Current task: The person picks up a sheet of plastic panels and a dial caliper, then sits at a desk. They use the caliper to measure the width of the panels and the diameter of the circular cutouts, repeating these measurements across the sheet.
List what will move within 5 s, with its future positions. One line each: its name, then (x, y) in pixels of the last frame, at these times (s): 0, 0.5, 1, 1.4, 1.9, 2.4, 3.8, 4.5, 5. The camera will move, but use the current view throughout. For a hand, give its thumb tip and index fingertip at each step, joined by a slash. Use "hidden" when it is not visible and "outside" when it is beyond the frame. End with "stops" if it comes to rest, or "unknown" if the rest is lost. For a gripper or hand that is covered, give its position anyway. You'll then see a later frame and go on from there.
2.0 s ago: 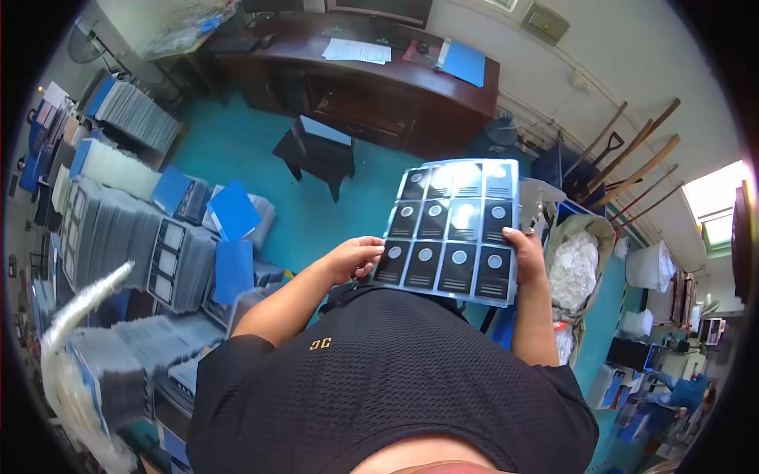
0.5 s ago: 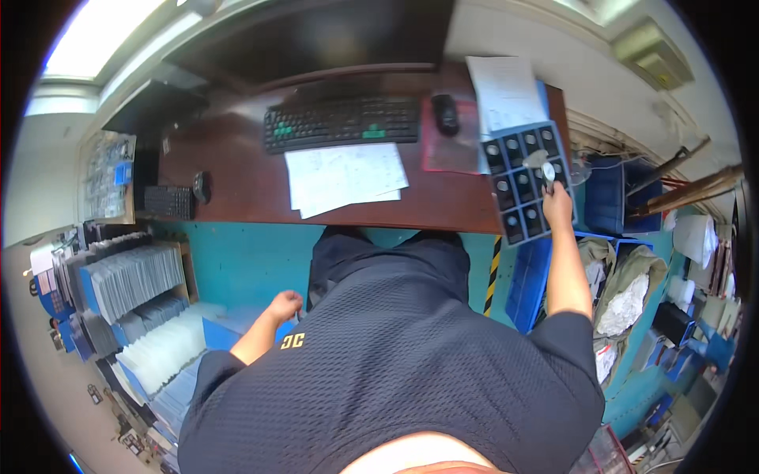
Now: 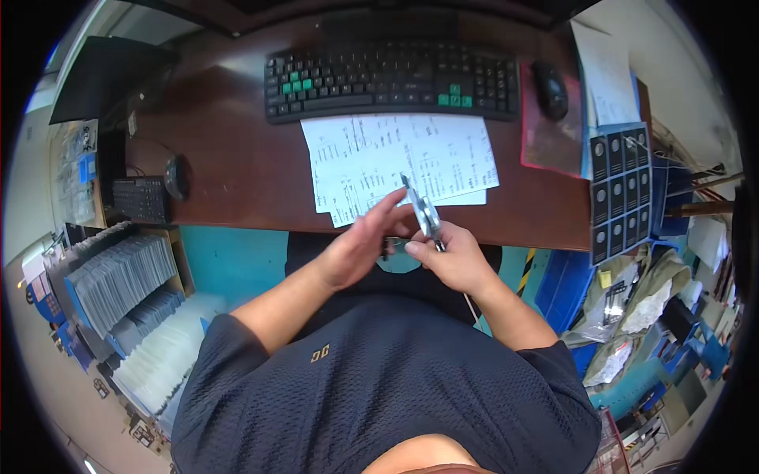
clear sheet of black plastic panels: (620, 192) (620, 192) (620, 192) (620, 192) (620, 192) (620, 192) (630, 190) (408, 310) (324, 297)
metal dial caliper: (429, 222) (373, 235) (340, 273) (438, 268) (468, 292) (439, 300) (606, 196) (459, 390) (502, 303)
small black piece: (390, 245) (349, 265) (318, 280) hidden hidden hidden hidden hidden hidden
left hand: (354, 216)/(401, 193) (312, 275)/(345, 212) (317, 288)/(320, 277) (287, 201)/(291, 202) (293, 180)/(295, 177) (292, 180)/(297, 182) (295, 254)/(300, 251) (406, 307)/(454, 312) (347, 327)/(381, 298)
right hand: (414, 246)/(422, 243) (361, 262)/(366, 254) (318, 290)/(320, 281) (407, 286)/(411, 282) (435, 303)/(438, 295) (415, 308)/(424, 304) (615, 221)/(616, 219) (480, 395)/(476, 403) (478, 318)/(505, 306)

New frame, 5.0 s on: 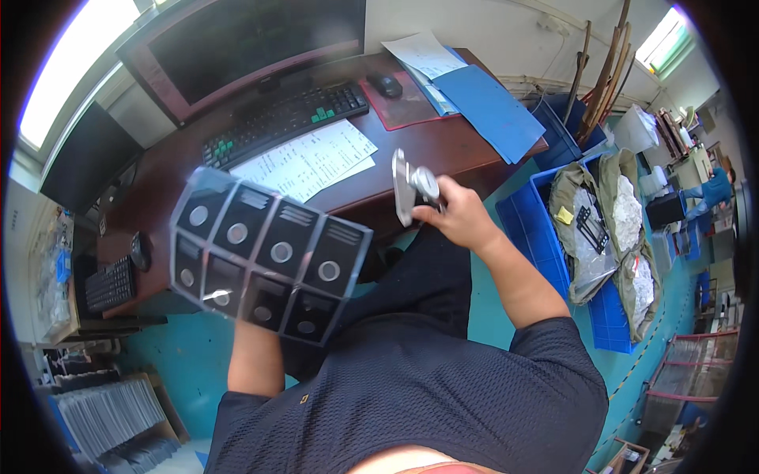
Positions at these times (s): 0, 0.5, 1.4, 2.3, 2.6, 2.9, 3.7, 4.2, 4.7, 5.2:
clear sheet of black plastic panels: (268, 258) (229, 271) (317, 243) (317, 213) (317, 214) (314, 219) (315, 212) (321, 211) (317, 227) (299, 224)
metal dial caliper: (422, 186) (335, 152) stops
left hand: (288, 253)/(316, 231) (233, 277)/(265, 256) (241, 219)/(276, 201) (217, 239)/(259, 199) (216, 243)/(257, 200) (219, 253)/(253, 208) (229, 246)/(245, 222) (239, 242)/(258, 221) (265, 209)/(255, 188) (262, 227)/(280, 203)
right hand: (415, 213)/(435, 198) (344, 160)/(354, 146) (370, 173)/(341, 185) (394, 188)/(392, 155) (394, 188)/(391, 155) (401, 173)/(389, 167) (399, 167)/(388, 165) (402, 163)/(384, 156) (379, 208)/(373, 197) (355, 215)/(347, 207)

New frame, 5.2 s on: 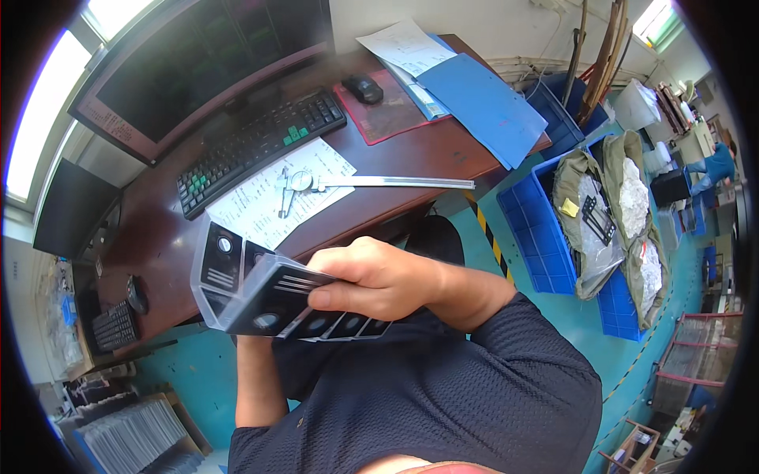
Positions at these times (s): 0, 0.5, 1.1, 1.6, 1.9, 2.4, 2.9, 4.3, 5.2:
clear sheet of black plastic panels: (270, 290) (282, 283) (303, 281) (302, 266) (304, 268) (296, 270) (280, 271) (215, 361) (244, 354)
left hand: (238, 287)/(254, 255) (229, 312)/(235, 283) (278, 287)/(280, 240) (274, 248)/(280, 238) (265, 249)/(272, 237) (242, 245)/(258, 230) (218, 248)/(231, 231) (211, 378)/(205, 366) (240, 364)/(234, 356)
right hand: (317, 306)/(308, 295) (329, 273)/(320, 264) (320, 255)/(295, 240) (338, 235)/(311, 223) (338, 225)/(321, 227) (341, 260)/(314, 259) (350, 268)/(319, 280) (295, 310)/(300, 311) (315, 307)/(318, 308)

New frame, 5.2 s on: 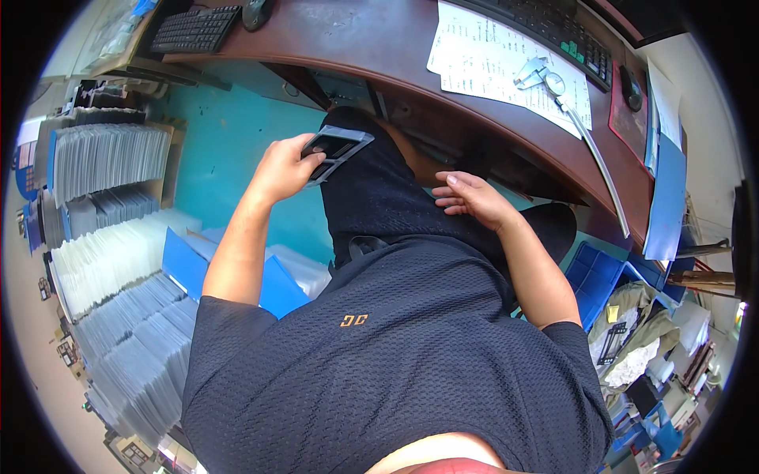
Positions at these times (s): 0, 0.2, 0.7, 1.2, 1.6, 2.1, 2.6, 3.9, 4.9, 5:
clear sheet of black plastic panels: (334, 150) (348, 141) (369, 104) (414, 81) (414, 103) (425, 107) (458, 102) (489, 103) (492, 111) (494, 111)
left hand: (320, 156)/(319, 143) (335, 144)/(335, 131) (352, 98)/(354, 79) (346, 37)/(369, 23) (347, 42)/(373, 32) (362, 46)/(384, 29) (407, 43)/(425, 24) (462, 81)/(471, 53) (467, 90)/(474, 66) (469, 90)/(476, 65)
right hand: (450, 175)/(439, 176) (451, 175)/(440, 176) (452, 175)/(441, 173) (507, 155)/(441, 128) (510, 144)/(456, 145) (519, 171)/(461, 177) (521, 197)/(472, 201) (559, 212)/(555, 200) (582, 140)/(582, 122) (583, 140)/(583, 125)

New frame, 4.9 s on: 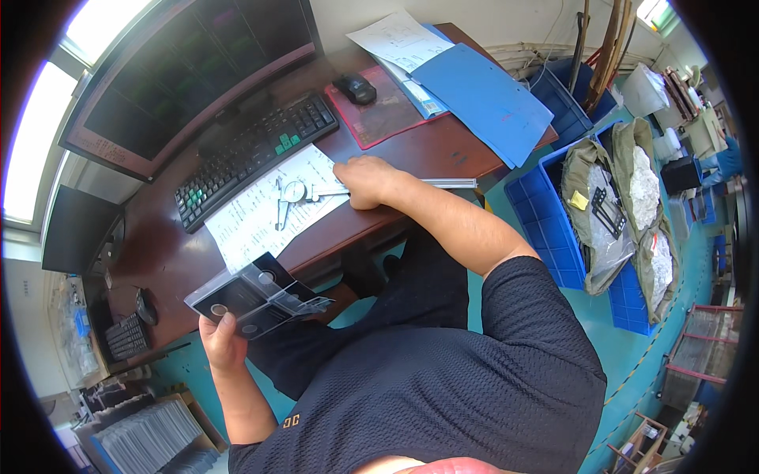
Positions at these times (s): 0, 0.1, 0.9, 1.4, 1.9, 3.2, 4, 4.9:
clear sheet of black plastic panels: (255, 299) (254, 298) (239, 309) (231, 322) (213, 333) (222, 335) stops
metal dial caliper: (311, 191) (310, 190) (325, 213) (308, 216) (266, 268) (282, 274) stops
left hand: (227, 316)/(224, 289) (227, 316)/(223, 288) (212, 322)/(205, 294) (203, 331)/(203, 306) (186, 346)/(185, 319) (196, 342)/(193, 314) stops
right hand: (358, 191)/(348, 177) (358, 190)/(350, 178) (368, 232)/(381, 213) (331, 234)/(325, 229) (296, 263)/(260, 236) (310, 265)/(276, 245) stops

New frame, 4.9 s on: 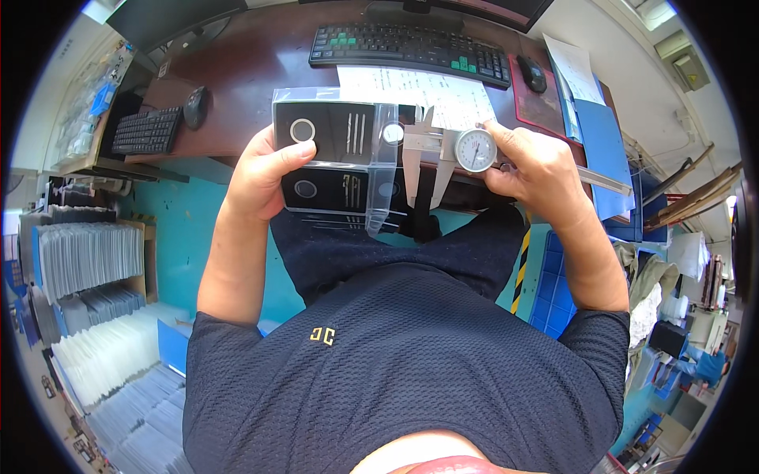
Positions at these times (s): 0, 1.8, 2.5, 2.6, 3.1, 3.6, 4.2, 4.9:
clear sheet of black plastic panels: (339, 160) (337, 161) (334, 153) (326, 141) (333, 133) (335, 133) (332, 127) (386, 155)
metal dial caliper: (476, 150) (471, 149) (471, 145) (472, 148) (465, 152) (465, 150) (479, 135) (455, 144)
left hand: (306, 147)/(321, 120) (302, 147)/(318, 122) (294, 135)/(311, 112) (285, 117)/(302, 98) (290, 92)/(305, 80) (292, 91)/(310, 81) (292, 89)/(312, 82) (350, 154)/(375, 142)
right hand: (490, 163)/(485, 122) (491, 159)/(482, 122) (488, 158)/(482, 119) (487, 162)/(481, 123) (484, 165)/(474, 127) (483, 162)/(474, 125) (480, 153)/(480, 116) (429, 165)/(434, 153)

